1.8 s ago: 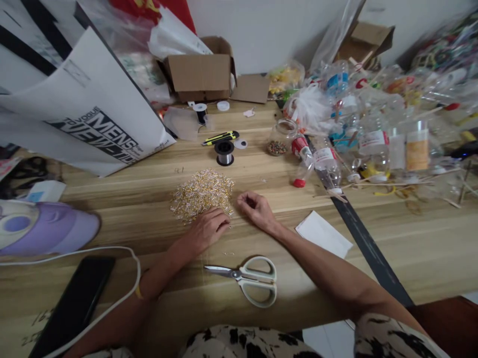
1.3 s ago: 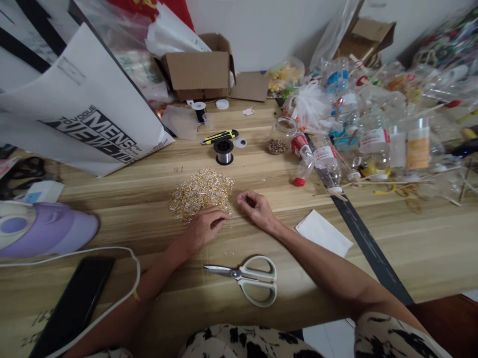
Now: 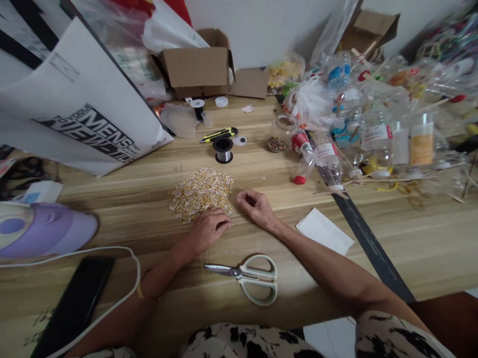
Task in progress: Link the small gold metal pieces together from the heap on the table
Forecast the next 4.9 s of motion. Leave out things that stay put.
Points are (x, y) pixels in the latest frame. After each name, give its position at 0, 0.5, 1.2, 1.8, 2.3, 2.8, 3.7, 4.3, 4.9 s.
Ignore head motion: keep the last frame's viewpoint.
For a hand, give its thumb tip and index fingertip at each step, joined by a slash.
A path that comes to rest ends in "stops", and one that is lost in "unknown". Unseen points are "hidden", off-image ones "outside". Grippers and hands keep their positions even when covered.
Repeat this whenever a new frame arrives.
left hand: (231, 224)/(231, 227) (231, 223)/(231, 227) (228, 221)/(229, 224) (226, 225)/(223, 229) (225, 220)/(225, 223) (224, 225)/(221, 230) (225, 227)/(220, 232) (229, 227)/(224, 232) (226, 224)/(225, 228)

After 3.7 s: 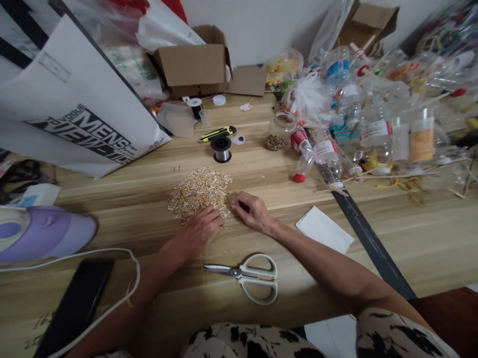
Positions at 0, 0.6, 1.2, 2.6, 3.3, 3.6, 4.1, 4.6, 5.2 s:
short chain of linked gold pieces: (232, 204) (231, 204) (231, 204) (227, 211) stops
small gold metal piece: hidden hidden (225, 223) (221, 212) stops
left hand: (224, 227)/(219, 232) (228, 227)/(223, 232) (225, 224)/(224, 228) (223, 217)/(223, 214) (221, 214)/(223, 213) (221, 214)/(225, 214) (222, 215)/(226, 215) stops
right hand: (234, 206)/(232, 209) (233, 206)/(232, 208) (233, 206)/(232, 208) (230, 213)/(228, 214) stops

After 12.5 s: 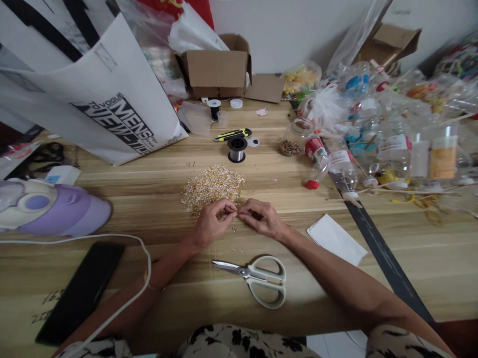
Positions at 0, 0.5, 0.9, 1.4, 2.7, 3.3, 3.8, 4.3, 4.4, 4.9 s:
short chain of linked gold pieces: (238, 212) (242, 208) (242, 207) (243, 206) (242, 208) (238, 216) (238, 214) (241, 209) (243, 206) (245, 201)
left hand: (234, 214)/(236, 213) (234, 227)/(235, 229) (237, 227)/(236, 230) (236, 226)/(235, 229) (235, 212)/(237, 207) (235, 214)/(235, 221) (233, 212)/(235, 219) (224, 201)/(225, 206) (220, 198)/(221, 203) (220, 201)/(222, 204)
right hand: (241, 217)/(239, 217) (245, 209)/(245, 212) (245, 208)/(245, 210) (245, 208)/(245, 209) (246, 210)/(245, 212) (241, 219)/(238, 219) (241, 218)/(239, 217) (245, 210)/(241, 211) (246, 207)/(243, 208) (246, 201)/(247, 206)

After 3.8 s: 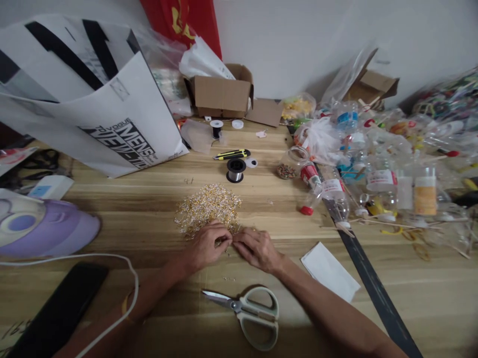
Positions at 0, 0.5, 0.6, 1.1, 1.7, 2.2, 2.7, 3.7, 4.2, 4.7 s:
short chain of linked gold pieces: (233, 241) (237, 236) (239, 232) (241, 227) stops
left hand: (229, 238)/(230, 246) (220, 226)/(221, 231) (216, 223)/(216, 228) (216, 225)/(217, 228) (215, 225)/(216, 228) (214, 222)/(216, 224) (215, 223)/(219, 221) (207, 215)/(211, 217) (203, 217)/(202, 222) (201, 225)/(206, 226)
right hand: (236, 245)/(234, 243) (240, 237)/(237, 238) (241, 234)/(239, 235) (242, 228)/(243, 232) stops

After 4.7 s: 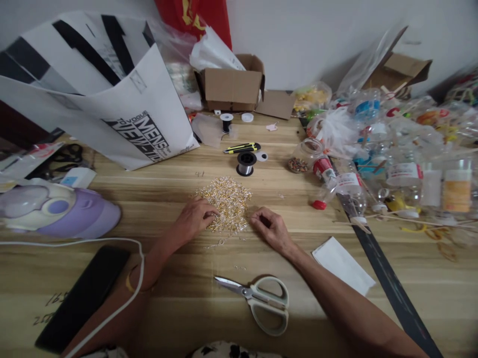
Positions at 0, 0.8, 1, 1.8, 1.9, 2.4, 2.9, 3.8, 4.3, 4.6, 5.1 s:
small gold metal piece: hidden hidden hidden hidden hidden hidden (212, 209) (239, 226) (240, 225) (240, 224) (235, 221)
left hand: (213, 216)/(218, 217) (204, 215)/(204, 220) (207, 216)/(205, 222) (203, 215)/(205, 220) (204, 216)/(204, 221) (207, 216)/(204, 221) (212, 210)/(212, 213) (240, 228)/(241, 229) (241, 229)/(240, 228) (241, 227)/(239, 226) (237, 223)/(234, 223)

